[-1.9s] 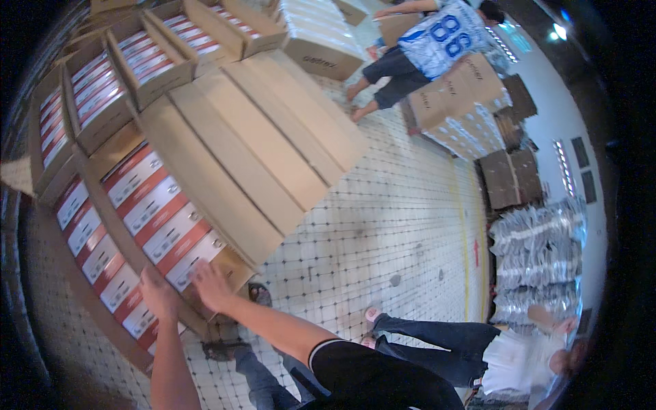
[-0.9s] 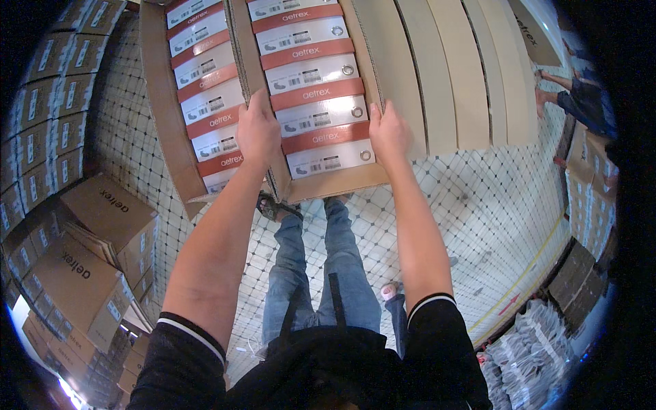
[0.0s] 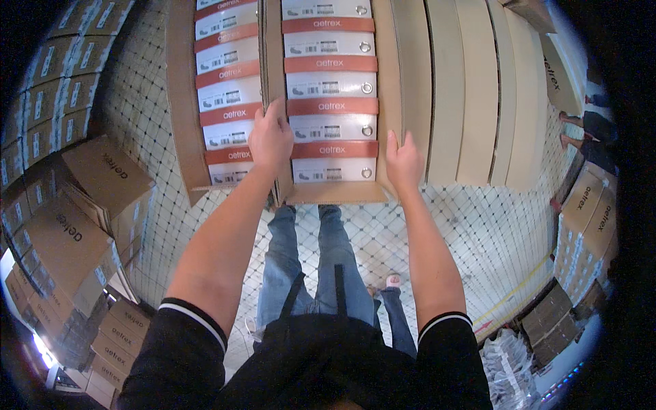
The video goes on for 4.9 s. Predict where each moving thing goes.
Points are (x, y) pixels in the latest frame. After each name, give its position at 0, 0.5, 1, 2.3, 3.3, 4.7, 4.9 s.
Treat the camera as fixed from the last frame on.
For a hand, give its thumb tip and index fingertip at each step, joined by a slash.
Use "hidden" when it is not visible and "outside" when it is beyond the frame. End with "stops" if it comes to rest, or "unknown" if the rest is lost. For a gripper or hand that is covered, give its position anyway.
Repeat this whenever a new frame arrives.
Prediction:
cardboard carton of shoeboxes: (330, 85) (330, 76) (329, 67) (315, 32) (328, 82) (307, 59) (302, 51)
left hand: (281, 120)/(281, 101) (280, 123)/(280, 101) (283, 124)/(280, 106) (287, 134)/(286, 112) (269, 131)/(269, 101) (256, 80)/(249, 52) (251, 71)/(244, 46)

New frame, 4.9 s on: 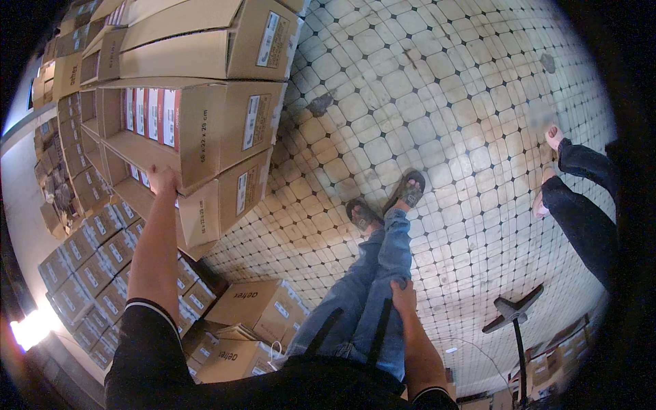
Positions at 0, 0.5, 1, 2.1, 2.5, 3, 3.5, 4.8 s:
cardboard carton of shoeboxes: (169, 126) (169, 133) (165, 138) (164, 132) (163, 138) (157, 138) (151, 133) (141, 115)
cardboard carton of shoeboxes: (179, 43) (179, 43) (179, 43) (172, 47) (174, 57) (177, 59) (179, 59) (174, 70)
left hand: (166, 166)/(153, 164) (171, 172)/(156, 170) (169, 174)/(155, 172) (173, 178)/(159, 175) (174, 181)/(161, 179) (170, 178)/(156, 175) (168, 179)/(155, 176) (151, 73)/(156, 82)
right hand: (392, 282)/(408, 281) (408, 241)/(420, 238) (191, 51)/(224, 35) (198, 65)/(223, 56) (193, 100)/(210, 84) (192, 107)/(208, 86) (191, 113)/(204, 81) (196, 124)/(203, 92)

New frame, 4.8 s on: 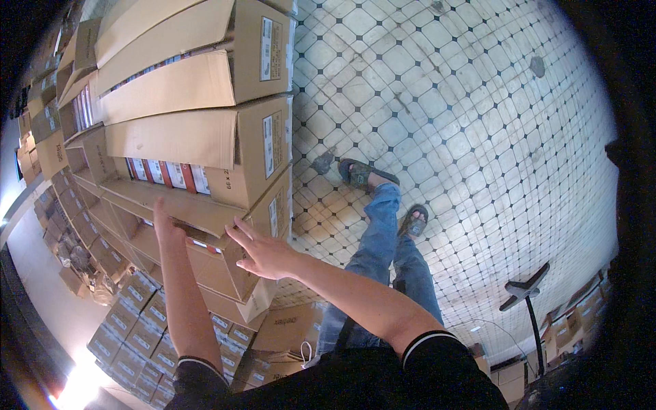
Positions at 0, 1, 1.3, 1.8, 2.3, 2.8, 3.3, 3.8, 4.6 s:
cardboard carton of shoeboxes: (176, 172) (173, 174) (174, 169) (166, 167) (143, 174) (144, 175) (143, 175) (146, 174) (138, 174)
left hand: (162, 199)/(167, 198) (174, 213)/(168, 216) (174, 209)/(167, 216) (180, 207)/(174, 215) (183, 202)/(179, 207) (188, 204)/(183, 208) stops
right hand: (242, 265)/(232, 228) (212, 181)/(212, 188) (203, 156)/(199, 162) (281, 59)/(236, 57) (213, 180)/(201, 164) (251, 196)/(254, 182) (139, 118)/(131, 119) (139, 111)/(130, 110) (138, 117)/(124, 118)

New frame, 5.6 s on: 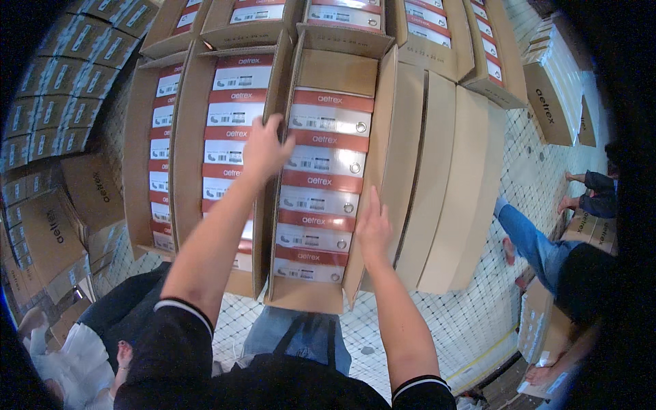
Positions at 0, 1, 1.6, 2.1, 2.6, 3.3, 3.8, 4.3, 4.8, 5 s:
cardboard carton of shoeboxes: (323, 174) (330, 167) (332, 165) (325, 155) (325, 161) (298, 176) stops
left hand: (291, 139)/(279, 119) (289, 120)/(281, 118) (288, 122)/(281, 120) (284, 121)/(277, 121) (280, 115)/(274, 112) (333, 295)/(331, 284) (317, 345)/(311, 337) (316, 360)/(312, 356) (316, 341)/(313, 337) (329, 349)/(328, 342)
right hand: (365, 211)/(373, 186) (350, 87)/(341, 95) (366, 84)/(349, 98) (388, 34)/(370, 55) (390, 264)/(406, 266) (400, 300)/(405, 291) (374, 349)/(375, 346) (345, 370)/(358, 357) (345, 370)/(356, 358) (353, 352)/(360, 346)

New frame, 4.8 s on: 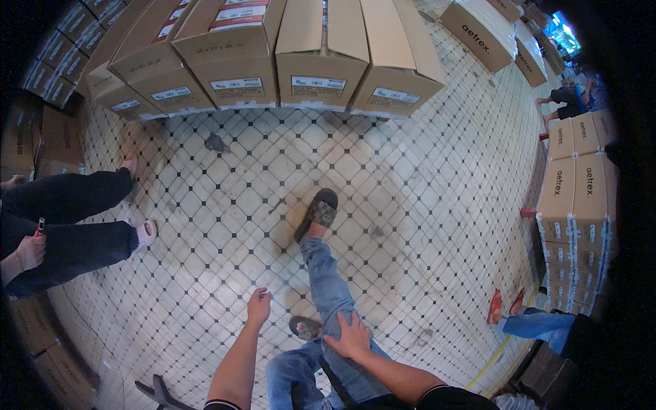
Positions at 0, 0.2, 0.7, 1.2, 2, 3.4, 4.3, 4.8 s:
cardboard carton of shoeboxes: (324, 29) (324, 29) (330, 22) (322, 26) (322, 36) (323, 26) (324, 14) (325, 29)
left hand: (269, 293)/(265, 290) (283, 274)/(280, 264) (320, 51)/(322, 42) (286, 2)/(271, 3) (284, 1)/(267, 5) (277, 8)/(260, 14) (277, 13)/(263, 16) (277, 20)/(265, 21)
right hand: (326, 338)/(342, 314) (330, 277)/(341, 271) (360, 60)/(355, 41) (305, 34)/(315, 28) (343, 26)/(346, 20) (375, 26)/(386, 39) outside outside

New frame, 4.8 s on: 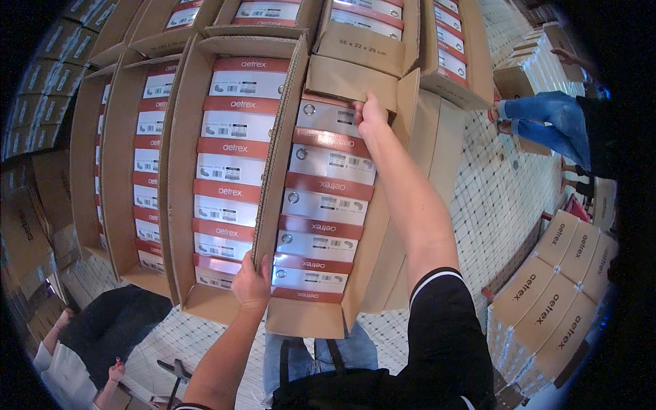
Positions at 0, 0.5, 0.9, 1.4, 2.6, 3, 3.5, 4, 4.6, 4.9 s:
cardboard carton of shoeboxes: (328, 195) (330, 183) (323, 200) (306, 215) stops
cardboard carton of shoeboxes: (436, 154) (436, 154) (436, 154) (436, 154) (436, 154) (393, 216) (397, 219) (399, 205) (396, 219) (396, 215)
left hand: (266, 259)/(253, 252) (265, 257)/(253, 253) (267, 254)/(246, 241) (306, 342)/(301, 335) (308, 359)/(305, 353) (397, 297)/(406, 287) (373, 282)/(380, 266) (369, 281)/(357, 268) stops
right hand: (371, 88)/(363, 98) (411, 159)/(408, 158) (380, 295)/(406, 279) (392, 305)/(404, 292) (362, 334)/(372, 324) (385, 289)/(404, 276) (426, 315)/(435, 305) (367, 279)/(377, 267) (425, 286)/(439, 278) (439, 271)/(443, 264)

